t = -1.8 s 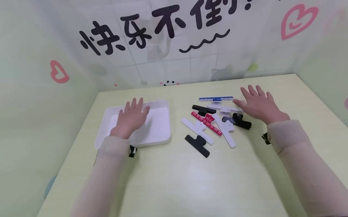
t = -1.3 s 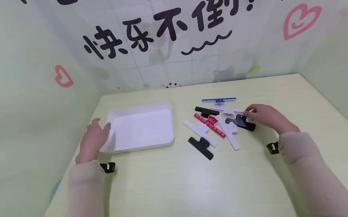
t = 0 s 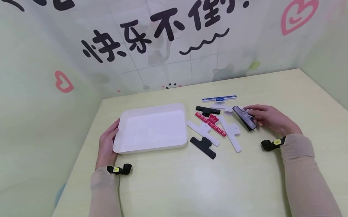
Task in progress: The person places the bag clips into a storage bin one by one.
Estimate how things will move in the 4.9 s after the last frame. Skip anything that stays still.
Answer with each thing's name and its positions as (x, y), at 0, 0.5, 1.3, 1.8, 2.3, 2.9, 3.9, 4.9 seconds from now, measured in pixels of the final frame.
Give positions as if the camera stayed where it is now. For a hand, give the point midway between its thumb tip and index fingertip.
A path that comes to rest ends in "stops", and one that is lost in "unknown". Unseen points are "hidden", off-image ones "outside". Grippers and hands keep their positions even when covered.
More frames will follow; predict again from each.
black bag clip: (245, 118) (248, 111) (246, 109) (230, 104) (207, 101) (185, 104) (169, 130) (171, 140)
right hand: (242, 110) (248, 109) (245, 106) (229, 102) (207, 100) (185, 103) (166, 128) (165, 137)

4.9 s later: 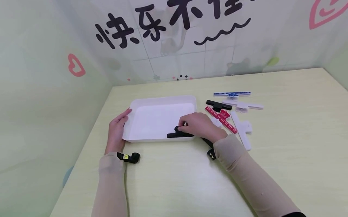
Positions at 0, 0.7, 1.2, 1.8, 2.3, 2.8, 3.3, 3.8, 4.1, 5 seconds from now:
white bag clip: (243, 105) (243, 105) (243, 105) (243, 105) (243, 105) (243, 105) (246, 104) (247, 103) (247, 103) (244, 94)
right hand: (174, 129) (175, 129) (174, 123) (190, 107) (216, 98) (232, 100) (232, 102) (233, 102) (235, 99) (238, 92)

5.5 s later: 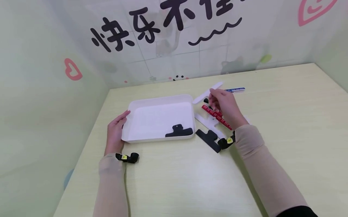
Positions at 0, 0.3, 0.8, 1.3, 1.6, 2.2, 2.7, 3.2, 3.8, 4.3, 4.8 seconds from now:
white bag clip: (208, 93) (192, 101) (181, 108) (177, 115) (176, 117) (176, 121) stops
right hand: (204, 93) (189, 101) (176, 110) (170, 117) (169, 117) (168, 119) (169, 118) (174, 109) (197, 94) (214, 90) (219, 90)

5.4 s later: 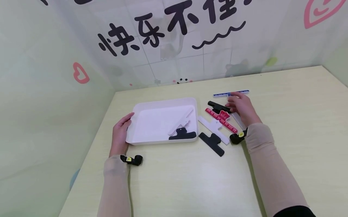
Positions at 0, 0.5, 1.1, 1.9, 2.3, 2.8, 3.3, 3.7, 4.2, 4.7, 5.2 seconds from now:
blue patterned bag clip: (231, 94) (231, 95) (229, 94) (220, 88) (207, 91) (190, 101) (177, 110) (172, 114) (172, 121) (170, 124) (170, 124)
right hand: (225, 94) (224, 95) (225, 93) (221, 86) (207, 88) (189, 99) (176, 109) (171, 114) (169, 120) (167, 124) (167, 124)

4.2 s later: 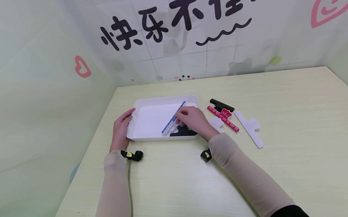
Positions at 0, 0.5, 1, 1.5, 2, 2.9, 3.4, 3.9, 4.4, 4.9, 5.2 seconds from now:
right hand: (171, 117) (169, 121) (168, 121) (169, 121) (172, 115) (197, 107) (211, 104) (215, 110) (211, 132) (209, 139) (209, 139)

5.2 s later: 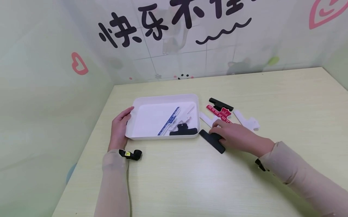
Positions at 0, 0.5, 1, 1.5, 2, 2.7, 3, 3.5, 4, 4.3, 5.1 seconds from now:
black bag clip: (213, 140) (214, 139) (211, 129) (199, 116) (186, 115) (170, 111) (164, 114) (161, 120) (163, 120) (162, 122) (162, 126)
right hand: (210, 138) (212, 137) (210, 130) (198, 117) (184, 116) (168, 112) (163, 115) (159, 119) (160, 120) (160, 121) (158, 124)

